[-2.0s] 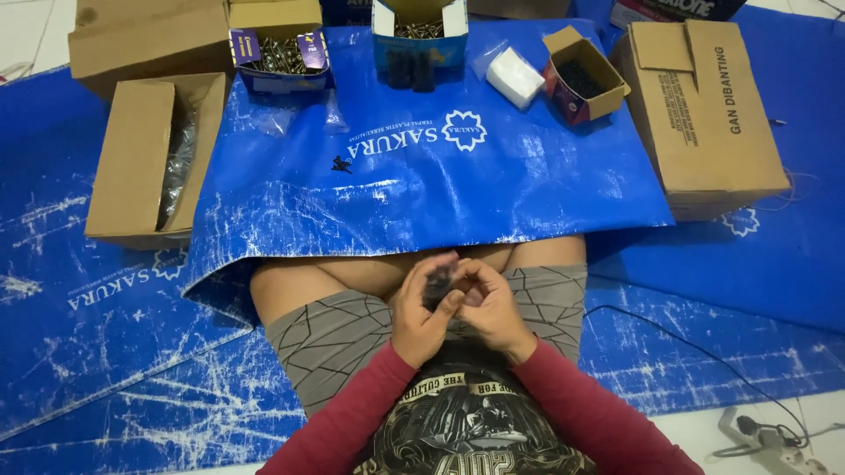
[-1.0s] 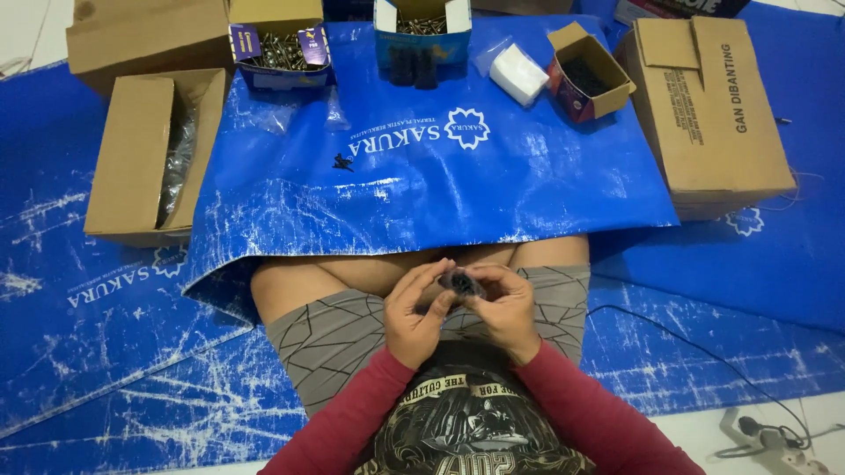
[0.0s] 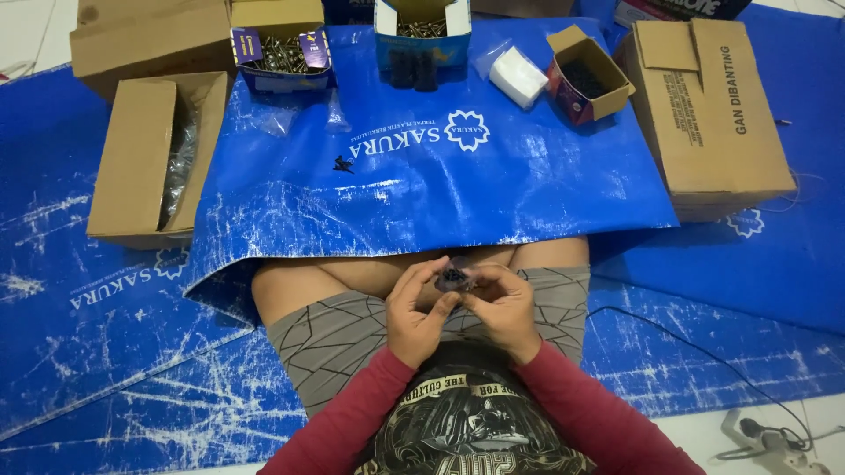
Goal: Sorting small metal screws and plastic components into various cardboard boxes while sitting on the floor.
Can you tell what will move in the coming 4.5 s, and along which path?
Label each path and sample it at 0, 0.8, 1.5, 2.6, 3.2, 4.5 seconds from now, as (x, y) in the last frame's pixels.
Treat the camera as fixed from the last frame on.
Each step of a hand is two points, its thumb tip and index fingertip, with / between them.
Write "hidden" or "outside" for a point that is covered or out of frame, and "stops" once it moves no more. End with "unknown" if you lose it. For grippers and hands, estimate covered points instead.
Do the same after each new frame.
small clear plastic bag of black screws: (453, 280) (453, 282) (447, 281) (342, 283) (310, 280) (339, 267)
left hand: (460, 288)/(451, 261) (454, 288)/(449, 269) (457, 287)/(454, 264) (375, 277)/(350, 264) (344, 266)/(326, 257) (363, 258)/(344, 246)
right hand: (456, 297)/(467, 271) (448, 297)/(458, 270) (457, 291)/(459, 267) (391, 218)/(396, 204) (352, 177)/(338, 174) (324, 240)/(317, 232)

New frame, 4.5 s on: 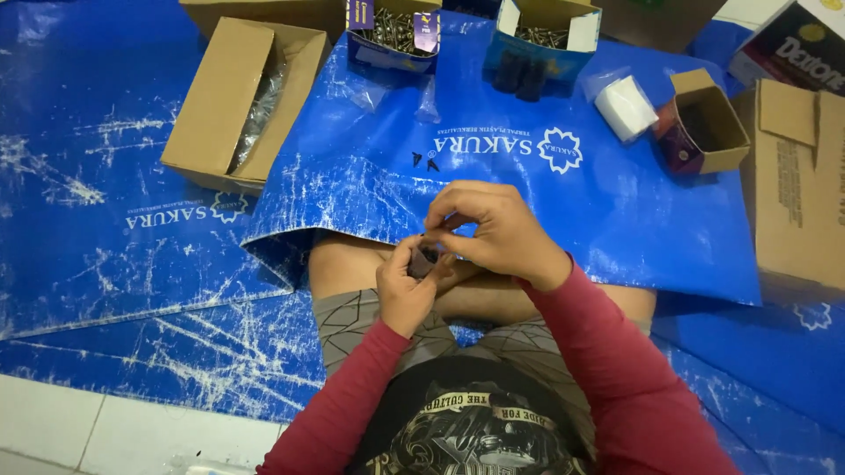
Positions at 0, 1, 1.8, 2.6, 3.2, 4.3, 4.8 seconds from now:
left hand: (449, 258)/(432, 242) (439, 260)/(429, 254) (438, 261)/(430, 258) (458, 272)/(440, 253) (462, 272)/(438, 240) (455, 267)/(440, 247) (451, 265)/(440, 260)
right hand: (431, 236)/(430, 228) (445, 187)/(420, 167) (434, 167)/(425, 172) (447, 183)/(442, 179) (439, 259)/(437, 251) (443, 173)/(426, 170) (449, 178)/(440, 177)

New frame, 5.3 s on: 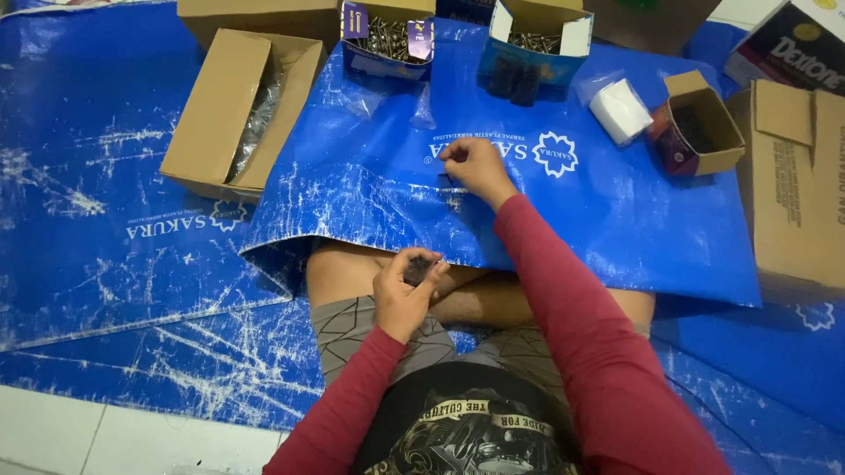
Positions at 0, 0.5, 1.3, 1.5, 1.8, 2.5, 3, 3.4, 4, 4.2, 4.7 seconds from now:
small clear plastic bag of black screws: (419, 270) (420, 270) (422, 274) (423, 274) (422, 276) (420, 276) (422, 275) (427, 277) (432, 275) (432, 276) (450, 281)
small cluster of black screws: (446, 177) (424, 240) hidden hidden hidden hidden hidden hidden hidden hidden hidden
left hand: (452, 267)/(436, 260) (450, 267)/(427, 244) (456, 270)/(436, 253) (453, 271)/(440, 262) (452, 273)/(438, 265) (447, 268)/(435, 257) (461, 284)/(426, 243) (463, 288)/(438, 252) (467, 284)/(444, 255) (467, 283)/(445, 254) (474, 289)/(471, 270)
right hand: (449, 166)/(442, 160) (429, 243)/(418, 233) (428, 250)/(410, 226) (444, 197)/(439, 185) (465, 192)/(446, 174) (454, 188)/(447, 186) (469, 184)/(455, 168) (457, 186)/(462, 147) (443, 255)/(440, 220) (447, 256)/(440, 227) (523, 384)/(530, 399)

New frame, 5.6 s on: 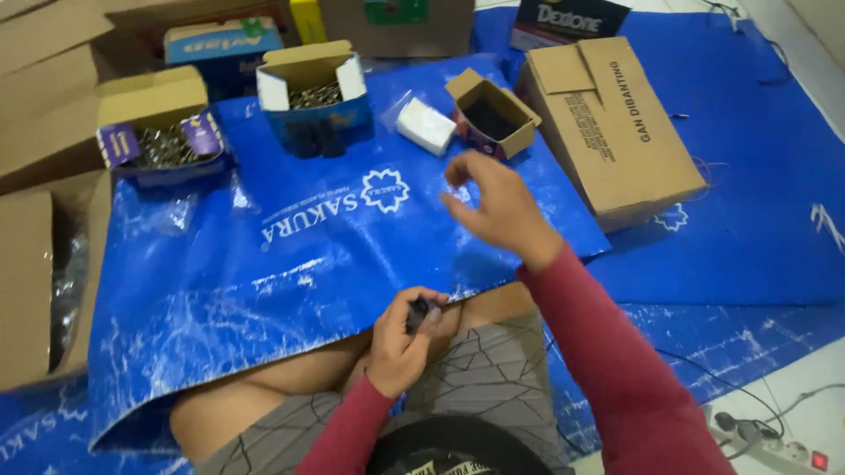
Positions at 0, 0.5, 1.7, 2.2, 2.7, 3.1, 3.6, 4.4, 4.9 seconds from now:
small clear plastic bag of black screws: (420, 314) (468, 275) (453, 280) (452, 279) (454, 279) (443, 273) (446, 276) stops
left hand: (434, 315)/(436, 295) (487, 276)/(488, 254) (477, 281)/(470, 258) (477, 276)/(472, 269) (477, 276)/(474, 269) (468, 267)/(457, 265) (473, 269)/(464, 267) (472, 275)/(458, 258) (476, 275)/(465, 271)
right hand: (449, 200)/(450, 181) (498, 129)/(472, 122) (490, 130)/(486, 129) (480, 118)/(469, 112) (480, 122)/(481, 116) (501, 127)/(482, 128) (511, 132)/(479, 123) (510, 139)/(479, 127) (505, 140)/(480, 129)

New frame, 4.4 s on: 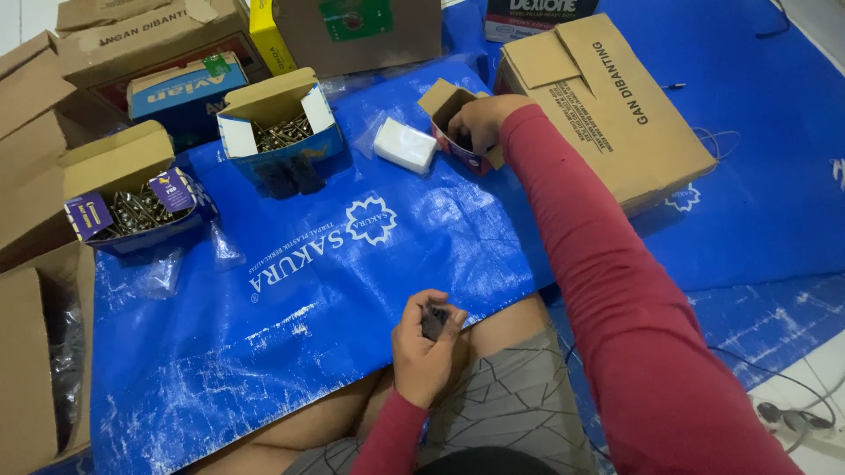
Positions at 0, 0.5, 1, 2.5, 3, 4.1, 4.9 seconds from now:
small clear plastic bag of black screws: (434, 323) (437, 324) (439, 323) (434, 327) (410, 338) (273, 417) (331, 393)
handful of black screws: hidden hidden hidden hidden (465, 127) (252, 322) (254, 338)
left hand: (462, 316)/(446, 298) (466, 316)/(455, 312) (467, 317)/(455, 309) (464, 321)/(453, 304) (440, 329)/(430, 313) (294, 397)/(284, 392) (348, 409)/(298, 372)
right hand: (489, 149)/(455, 138) (484, 150)/(457, 140) (482, 148)/(464, 150) (465, 126)/(469, 129) (467, 135)/(458, 120) (274, 310)/(255, 315) (338, 420)/(319, 344)

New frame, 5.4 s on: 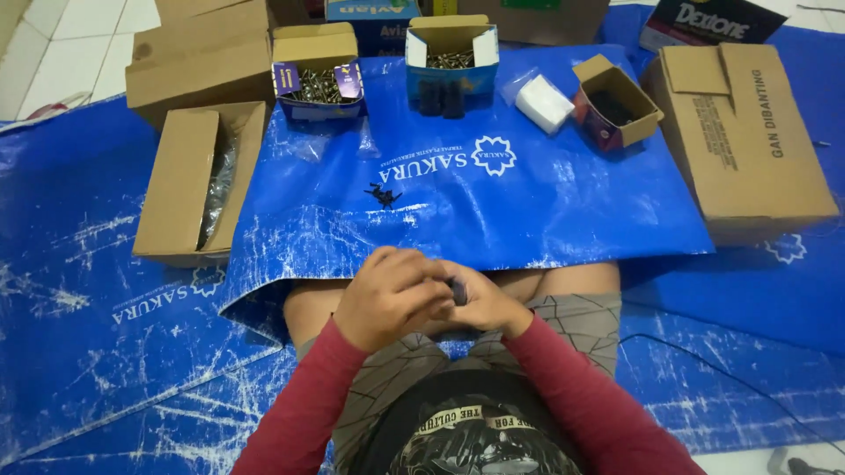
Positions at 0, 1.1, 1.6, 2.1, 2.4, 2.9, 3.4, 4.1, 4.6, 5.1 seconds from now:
small clear plastic bag of black screws: (457, 290) (455, 302) (457, 305) (455, 302) (455, 301) (458, 286) (460, 283) (461, 281) (465, 273) (472, 274)
left hand: (451, 295)/(447, 289) (452, 311)/(440, 308) (460, 319)/(446, 318) (460, 315)/(448, 313) (457, 300)/(443, 298) (387, 205)/(384, 185) (384, 201)/(381, 197) (377, 193)/(374, 188) (462, 255)/(470, 247) (461, 261)/(472, 250)
right hand: (429, 314)/(416, 281) (431, 330)/(425, 305) (435, 333)/(433, 310) (438, 338)/(423, 306) (427, 329)/(423, 303) (429, 301)/(437, 286) (432, 293)/(441, 285) (435, 293)/(443, 283) (443, 280)/(449, 273) (440, 269)/(446, 273)

